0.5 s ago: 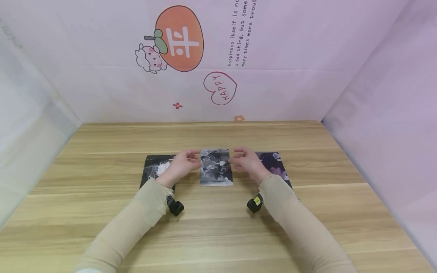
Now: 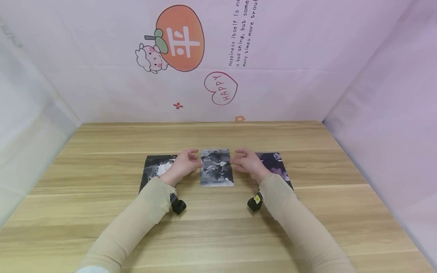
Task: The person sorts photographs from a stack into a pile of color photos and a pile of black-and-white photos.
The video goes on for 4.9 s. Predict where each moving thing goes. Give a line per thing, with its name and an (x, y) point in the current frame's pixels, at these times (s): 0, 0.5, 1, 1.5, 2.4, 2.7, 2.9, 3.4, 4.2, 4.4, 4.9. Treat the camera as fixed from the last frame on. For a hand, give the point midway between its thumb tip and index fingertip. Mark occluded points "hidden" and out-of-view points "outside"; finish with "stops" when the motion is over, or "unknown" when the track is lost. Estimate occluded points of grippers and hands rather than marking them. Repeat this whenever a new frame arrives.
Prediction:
light gray black-and-white photo: (216, 167) (216, 167) (215, 166) (212, 168) (191, 172) (183, 174) (178, 176) (164, 176) (155, 174) stops
left hand: (205, 158) (207, 158) (206, 159) (202, 160) (182, 166) (174, 168) (169, 169) (156, 170) (147, 168) stops
right hand: (238, 156) (235, 156) (234, 155) (230, 158) (208, 164) (202, 166) (196, 167) (185, 167) (175, 166) stops

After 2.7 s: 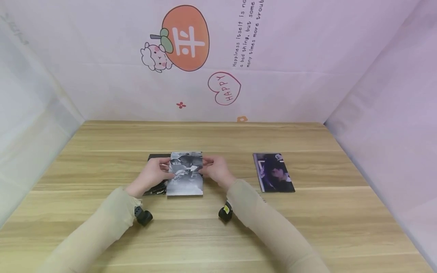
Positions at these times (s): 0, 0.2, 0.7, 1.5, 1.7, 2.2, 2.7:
light gray black-and-white photo: (186, 173) (180, 174) (167, 174) (158, 173) stops
left hand: (177, 167) (172, 168) (159, 168) (150, 166) (149, 167) (151, 168) (153, 170)
right hand: (204, 165) (199, 166) (187, 166) (178, 165) stops

